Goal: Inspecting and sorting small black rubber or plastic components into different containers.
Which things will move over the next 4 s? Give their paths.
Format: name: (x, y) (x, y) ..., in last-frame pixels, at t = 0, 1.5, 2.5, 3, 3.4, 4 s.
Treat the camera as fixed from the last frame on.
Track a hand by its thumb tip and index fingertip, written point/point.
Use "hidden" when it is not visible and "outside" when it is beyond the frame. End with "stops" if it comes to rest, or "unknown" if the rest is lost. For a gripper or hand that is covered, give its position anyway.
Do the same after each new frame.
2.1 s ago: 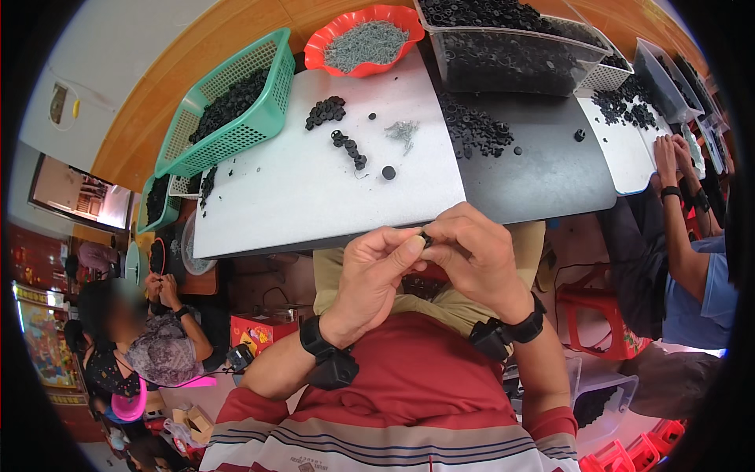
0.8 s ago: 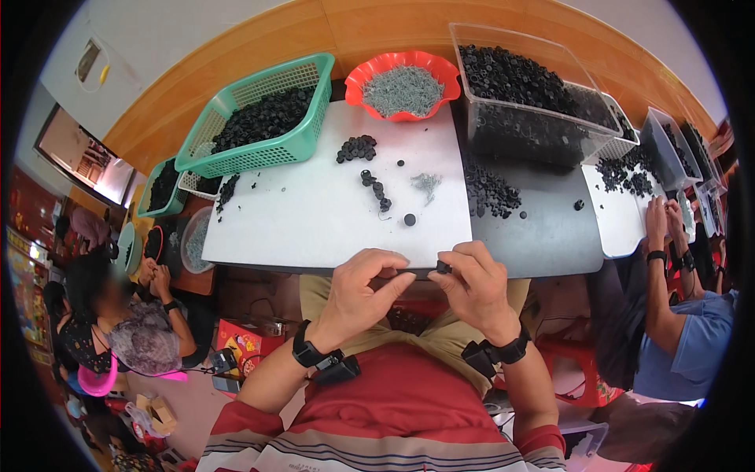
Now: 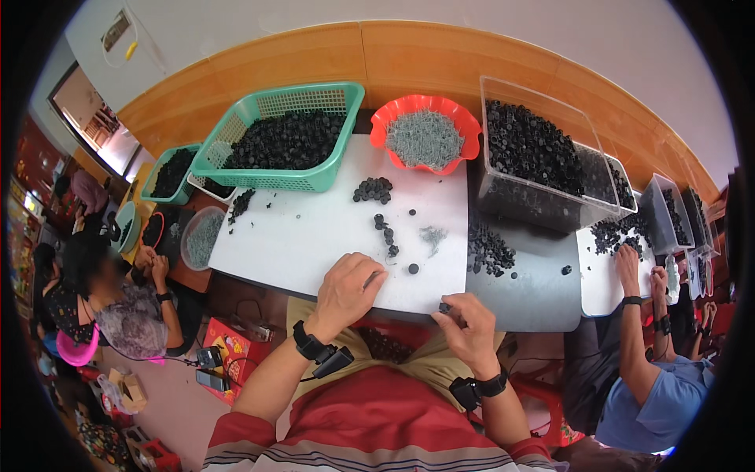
right hand: (437, 314)/(445, 300) (446, 309)/(454, 294) (337, 157)/(342, 138) (412, 214)/(409, 208) (403, 202)/(395, 195) (404, 208)/(403, 204)

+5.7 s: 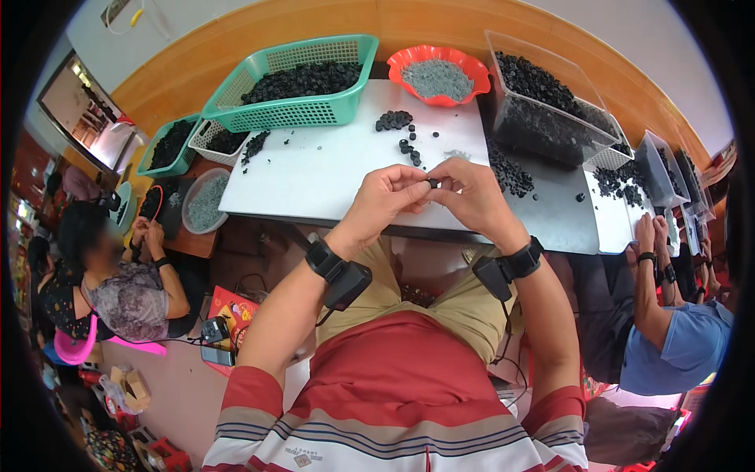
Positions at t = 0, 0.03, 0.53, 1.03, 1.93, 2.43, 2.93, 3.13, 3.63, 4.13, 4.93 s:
black round plastic cap: (433, 183) (433, 184) (437, 183) (441, 187) (447, 194) stops
small black plastic disc: hidden hidden (420, 185) (408, 192) (407, 192) (408, 193) (412, 195) (412, 195) (412, 196) (406, 194) (411, 189)
left hand: (424, 182)/(427, 176) (424, 183)/(427, 177) (414, 188)/(415, 182) (401, 194)/(407, 186) (410, 200)/(411, 193) (414, 199)/(417, 192) (414, 199)/(412, 191) (415, 201)/(411, 193) (416, 202)/(417, 195) (410, 202)/(411, 196) (403, 193)/(404, 188)
right hand: (430, 194)/(432, 177) (430, 195)/(432, 178) (434, 196)/(436, 178) (448, 192)/(446, 178) (475, 188)/(473, 181) (470, 183)/(466, 182) (473, 189)/(470, 187) (472, 186)/(471, 180) (471, 185)/(470, 178) (476, 175)/(473, 171) (478, 188)/(477, 180)

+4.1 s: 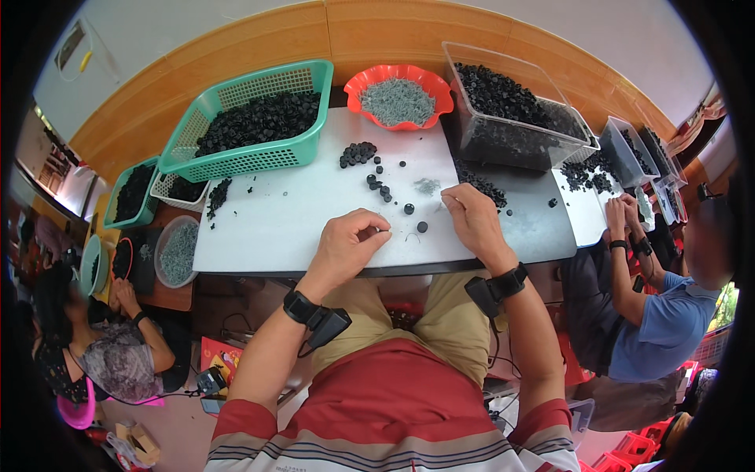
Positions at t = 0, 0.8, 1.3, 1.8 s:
small black plastic disc: (380, 230) (385, 226) (388, 222) (407, 241)
tiny grey pin: (447, 197) (446, 207) (434, 229) (414, 246)
right hand: (448, 200)/(444, 196) (451, 212)/(450, 204) (438, 231)/(435, 225) (416, 249)/(415, 238)

